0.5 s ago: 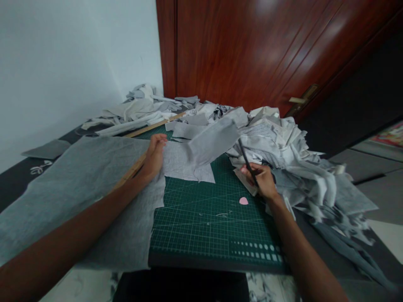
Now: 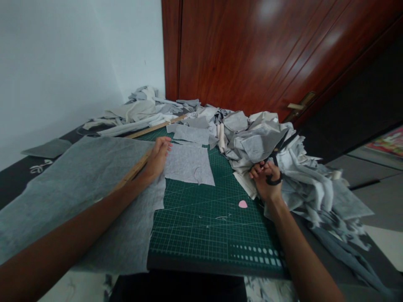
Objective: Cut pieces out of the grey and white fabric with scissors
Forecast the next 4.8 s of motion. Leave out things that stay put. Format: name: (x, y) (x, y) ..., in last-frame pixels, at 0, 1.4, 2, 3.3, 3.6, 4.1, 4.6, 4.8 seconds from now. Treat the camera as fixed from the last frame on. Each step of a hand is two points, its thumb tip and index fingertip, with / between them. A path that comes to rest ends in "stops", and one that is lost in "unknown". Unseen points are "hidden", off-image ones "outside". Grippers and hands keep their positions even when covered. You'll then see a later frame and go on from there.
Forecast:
black scissors: (275, 156) (233, 159) (227, 162) (226, 162) (233, 160) (232, 160) (227, 158) (223, 160)
large grey fabric sheet: (94, 189) (94, 189) (94, 189) (134, 191) (167, 187) (177, 186) stops
small grey fabric strip: (190, 134) hidden (214, 127) (196, 123) stops
right hand: (268, 162)/(264, 167) (235, 175)/(236, 174) (232, 180)/(232, 175) (230, 179)/(230, 172) (231, 175)/(234, 174) (231, 175)/(234, 172) (227, 178)/(230, 170) (225, 179)/(229, 168)

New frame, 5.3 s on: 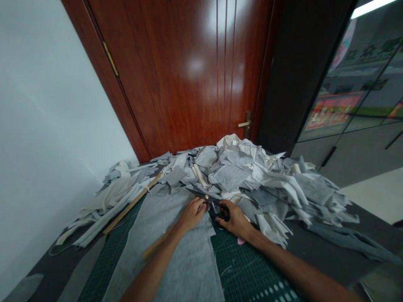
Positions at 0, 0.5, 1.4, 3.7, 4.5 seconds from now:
left hand: (204, 204)/(208, 206) (204, 205)/(210, 203) (213, 213)/(221, 198) (211, 210)/(217, 191) (210, 209)/(217, 192)
right hand: (218, 219)/(218, 203) (220, 214)/(216, 206) (247, 150)/(251, 149) unknown

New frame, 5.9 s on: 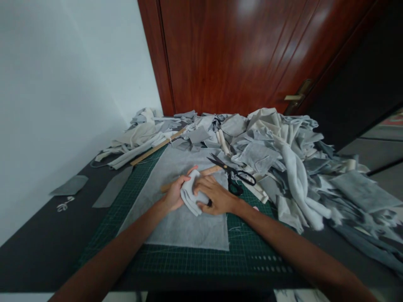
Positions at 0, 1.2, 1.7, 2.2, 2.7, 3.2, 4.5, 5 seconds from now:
pink tailor's chalk: (256, 208) (256, 208) (256, 208) (256, 208) (256, 208) hidden (261, 211) (266, 217)
white fabric rectangle: (191, 193) (209, 192) (212, 203) (204, 195) (180, 188) (213, 229) (195, 233) (195, 233)
left hand: (191, 179)/(197, 168) (197, 182)/(206, 179) (206, 202)/(211, 194) unknown
right hand: (197, 207)/(195, 198) (212, 168)/(214, 171) (213, 171)/(215, 173) (228, 178)/(233, 186) (235, 175)/(230, 184) (251, 200)/(242, 196) (256, 210)/(256, 211) (262, 216)/(260, 215)

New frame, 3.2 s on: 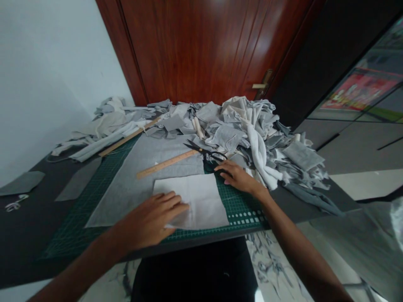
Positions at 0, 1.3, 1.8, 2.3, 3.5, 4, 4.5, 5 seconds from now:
short wooden ruler: (168, 163) (169, 162) (163, 158) (129, 145) (174, 197) (169, 194) (181, 192) (181, 190)
pink tailor's chalk: hidden (230, 183) (233, 187) (238, 187) (217, 196) (203, 194) (193, 197) (159, 207)
white fabric rectangle: (188, 203) (170, 209) stops
left hand: (173, 226)/(189, 212) (156, 170)/(157, 166) (144, 165)/(149, 160) (93, 162)/(90, 168) (149, 205)/(154, 201) (149, 205)/(149, 203) (172, 196)/(177, 195) (170, 192)/(171, 199)
right hand: (220, 175)/(213, 173) (226, 184)/(226, 185) (231, 187)/(229, 187) (236, 186)/(235, 186) (215, 197)/(213, 197) (203, 196)/(201, 196) (193, 199)/(189, 199) (158, 209)/(156, 209)

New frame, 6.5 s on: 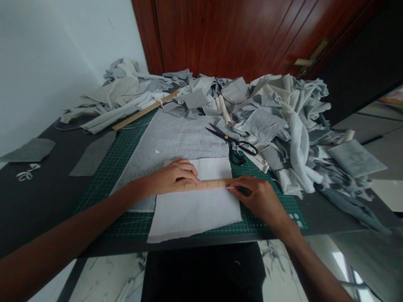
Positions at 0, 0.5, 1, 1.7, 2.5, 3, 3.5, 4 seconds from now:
short wooden ruler: (207, 185) (207, 184) (208, 184) (209, 184) (209, 184) (207, 185) (209, 183) (187, 164)
pink tailor's chalk: (230, 188) (225, 193) (159, 199) (173, 194) (159, 196) (209, 191) (227, 158) (223, 158)
left hand: (196, 182)/(201, 187) (196, 182)/(200, 187) (193, 183)/(201, 187) (194, 184)/(197, 189) (194, 185)/(198, 188) (192, 177)/(198, 188) (193, 190)/(203, 179) (166, 165)/(177, 160)
right hand: (232, 188)/(228, 189) (224, 195)/(221, 196) (158, 201)/(158, 201) (176, 195)/(173, 194) (163, 198)/(162, 197) (213, 192)/(212, 192) (234, 158)/(232, 154) (242, 151)/(242, 145)

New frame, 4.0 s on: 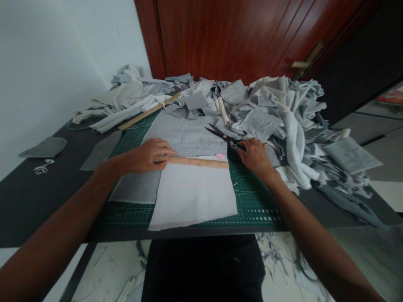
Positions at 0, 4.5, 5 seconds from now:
short wooden ruler: (186, 161) (153, 145) (153, 145)
left hand: (167, 161)/(177, 157) (237, 234)/(237, 219) (234, 226)/(232, 228)

